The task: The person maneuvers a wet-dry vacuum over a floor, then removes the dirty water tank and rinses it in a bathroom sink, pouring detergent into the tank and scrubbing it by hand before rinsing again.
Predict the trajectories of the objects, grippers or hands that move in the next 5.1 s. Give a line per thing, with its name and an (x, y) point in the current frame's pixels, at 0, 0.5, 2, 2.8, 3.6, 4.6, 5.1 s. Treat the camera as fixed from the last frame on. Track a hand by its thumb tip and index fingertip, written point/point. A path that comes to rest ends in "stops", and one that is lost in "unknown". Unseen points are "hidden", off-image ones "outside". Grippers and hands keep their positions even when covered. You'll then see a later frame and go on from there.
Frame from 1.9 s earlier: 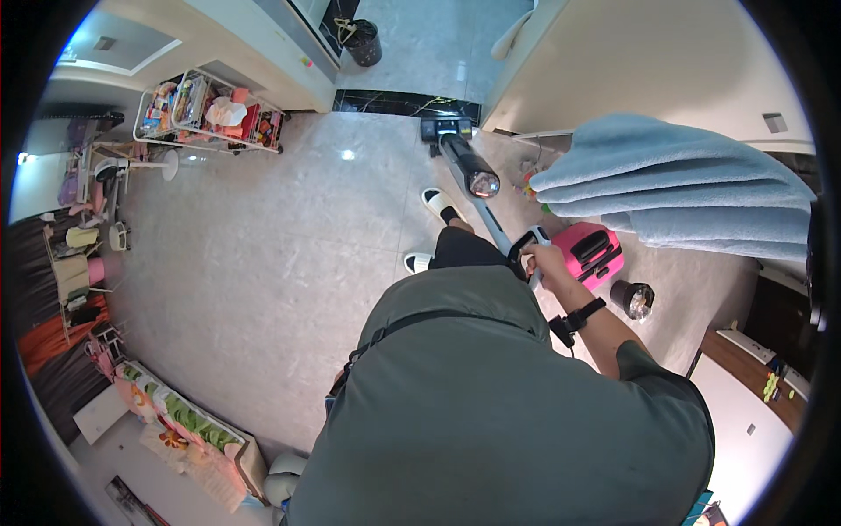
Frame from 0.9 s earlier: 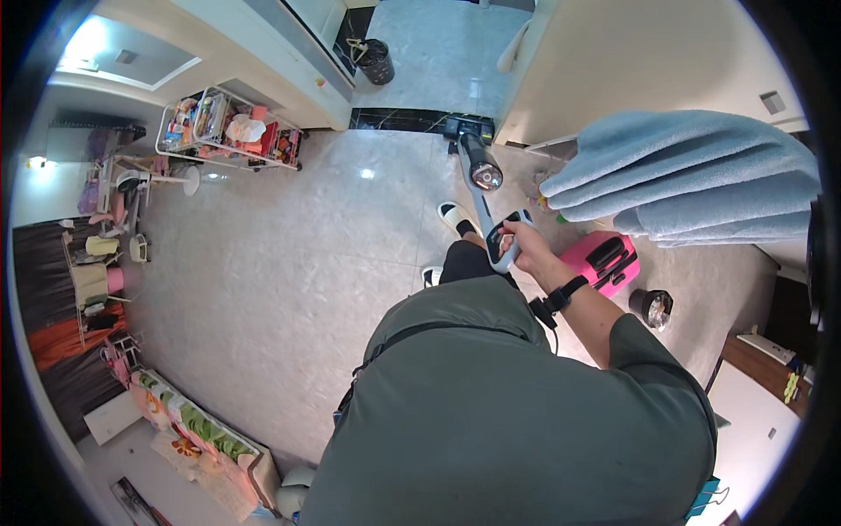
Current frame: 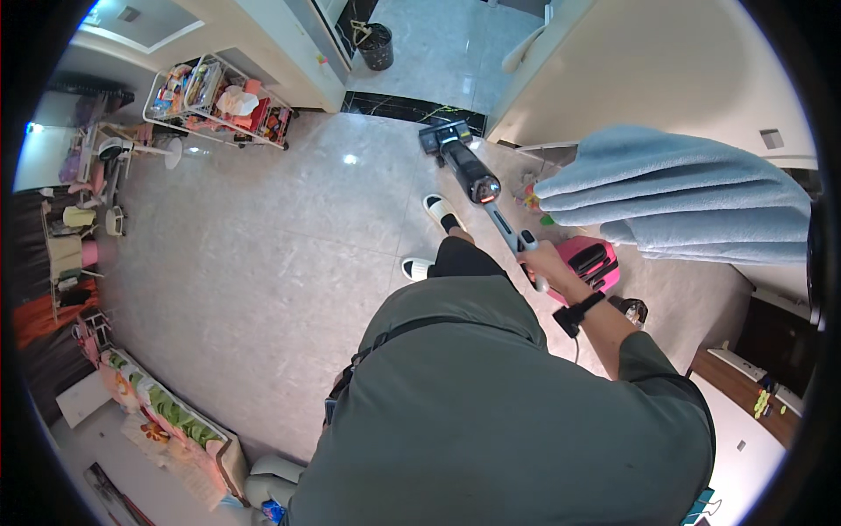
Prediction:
wet-dry vacuum cleaner: (472, 174) (465, 160) (498, 270) (423, 234) (447, 278) (504, 369) (515, 285)
left hand: (349, 371)/(349, 367) (346, 374)/(346, 371) (366, 383)/(367, 383) (355, 419)/(358, 420) (345, 378)/(348, 379) (333, 388)/(333, 386) (329, 468)/(326, 464)
right hand: (519, 257)/(526, 263) (522, 248)/(526, 252) (561, 353)/(569, 349) (494, 316)/(498, 320) (510, 343)/(508, 349) (503, 434)/(503, 441) (507, 329)/(505, 336)

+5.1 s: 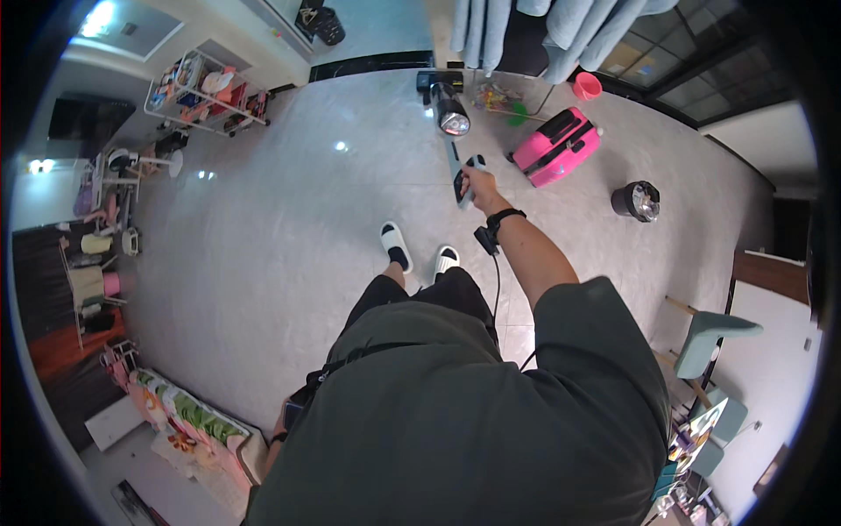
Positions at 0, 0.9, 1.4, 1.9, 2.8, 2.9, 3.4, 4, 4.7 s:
wet-dry vacuum cleaner: (448, 112) (440, 239) (358, 181) (381, 225) (308, 213) (307, 209) (361, 227) (408, 247) (431, 175)
left hand: (306, 397)/(306, 394) (358, 377)/(362, 377) (377, 431)/(381, 431) (367, 413)/(371, 414) (357, 430)/(360, 430) (357, 431)/(360, 431) (346, 407)/(349, 408) (331, 361)/(335, 362) (293, 329)/(295, 329)
right hand: (462, 166)/(463, 175) (532, 321)/(538, 328) (433, 227)/(440, 232) (481, 284)/(486, 291) (387, 251)/(397, 247) (387, 246)/(397, 241) (465, 279)/(467, 269) (475, 342)/(480, 352) (483, 292)/(487, 283)

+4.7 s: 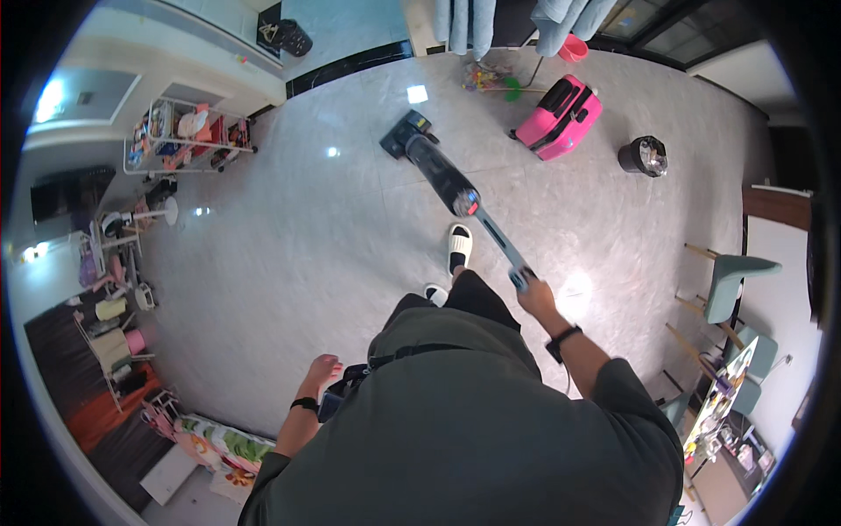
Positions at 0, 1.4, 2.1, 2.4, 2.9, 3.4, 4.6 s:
wet-dry vacuum cleaner: (447, 179) (356, 45) outside outside outside outside outside
left hand: (338, 359)/(339, 358) (283, 242)/(287, 245) (246, 113)/(250, 117) (248, 41)/(250, 46) (233, 34)/(234, 34) outside outside
right hand: (521, 288)/(523, 277) (402, 97)/(409, 105) outside outside outside outside outside

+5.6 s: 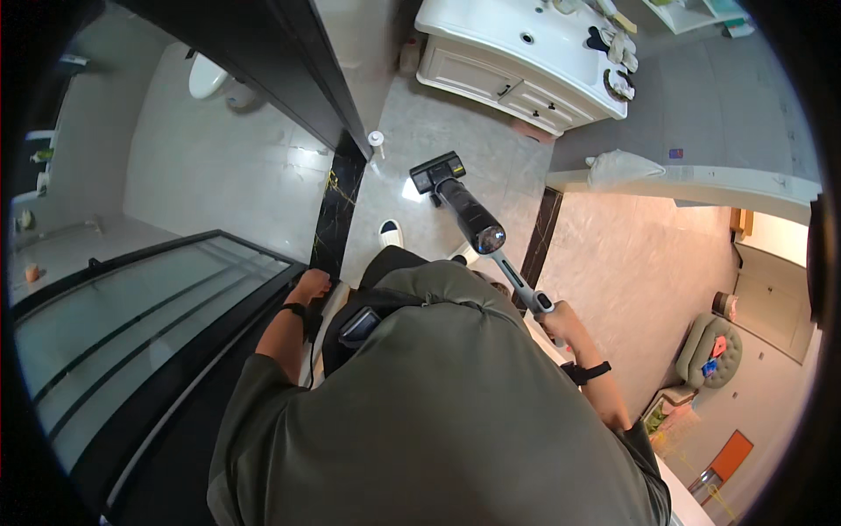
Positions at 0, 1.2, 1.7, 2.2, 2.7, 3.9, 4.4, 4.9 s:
wet-dry vacuum cleaner: (473, 218) (460, 194) (472, 219) (495, 162) (491, 262) (493, 275) (499, 212) (517, 231)
left hand: (330, 273)/(333, 278) (309, 264)/(309, 269) (334, 252)/(335, 255) (301, 274)/(304, 274) (336, 275)/(334, 280) (355, 295)/(355, 298) (342, 291)/(341, 293) (319, 295)/(317, 293)
right hand: (540, 314)/(548, 325) (485, 311)/(490, 320) (506, 313)/(508, 325) (494, 250)/(494, 257) (499, 376)/(502, 382) (525, 377)/(529, 373) (513, 296)/(511, 306) (506, 328)/(508, 328)

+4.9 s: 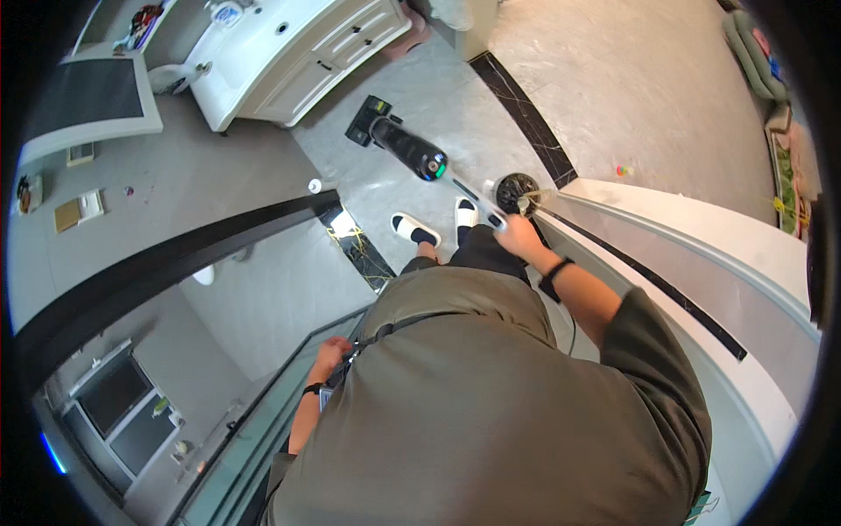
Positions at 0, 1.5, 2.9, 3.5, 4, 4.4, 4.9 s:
wet-dry vacuum cleaner: (413, 150) (486, 170) (480, 135) (443, 65) (419, 43) outside outside
left hand: (342, 338)/(344, 337) (324, 283)/(325, 282) (321, 210)/(326, 211) (339, 213)/(341, 216) (324, 150)/(324, 150) (339, 81)/(338, 84) (381, 80)/(380, 86)
right hand: (500, 232)/(507, 228) (527, 271)/(530, 280) (573, 256)/(585, 258) (537, 143)/(548, 172) (496, 99)/(512, 125) outside outside/(426, 3)

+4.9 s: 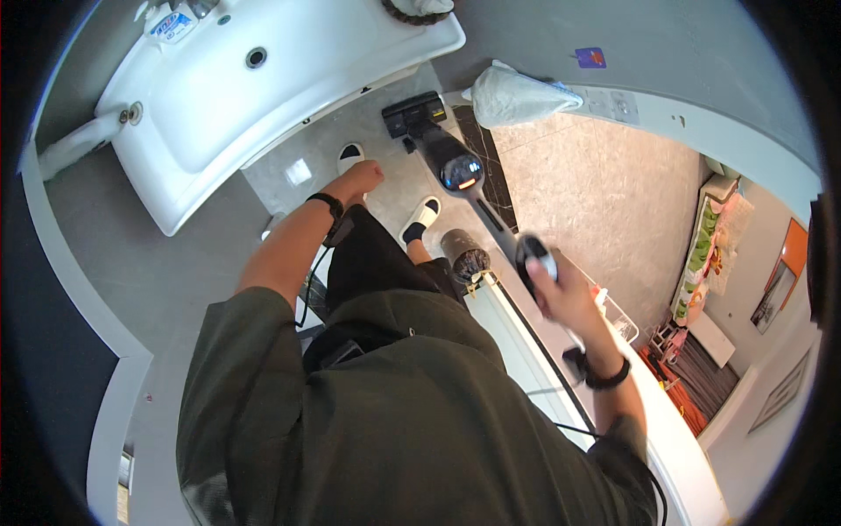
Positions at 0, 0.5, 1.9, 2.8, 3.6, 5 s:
wet-dry vacuum cleaner: (449, 159) (463, 194) (484, 206) (458, 229) hidden hidden
dark gray water tank: hidden (417, 163) (376, 177) (208, 164) (190, 115) (234, 30)
left hand: (381, 175)/(377, 179) (433, 184)/(428, 182) (382, 188)/(370, 184) (186, 171)/(192, 160) (207, 136)/(196, 128) (249, 35)/(247, 37)
right hand: (531, 262)/(538, 276) (529, 349)/(549, 341) (538, 327)/(554, 315) (535, 319)/(553, 310) (317, 8)/outside (201, 7)/outside

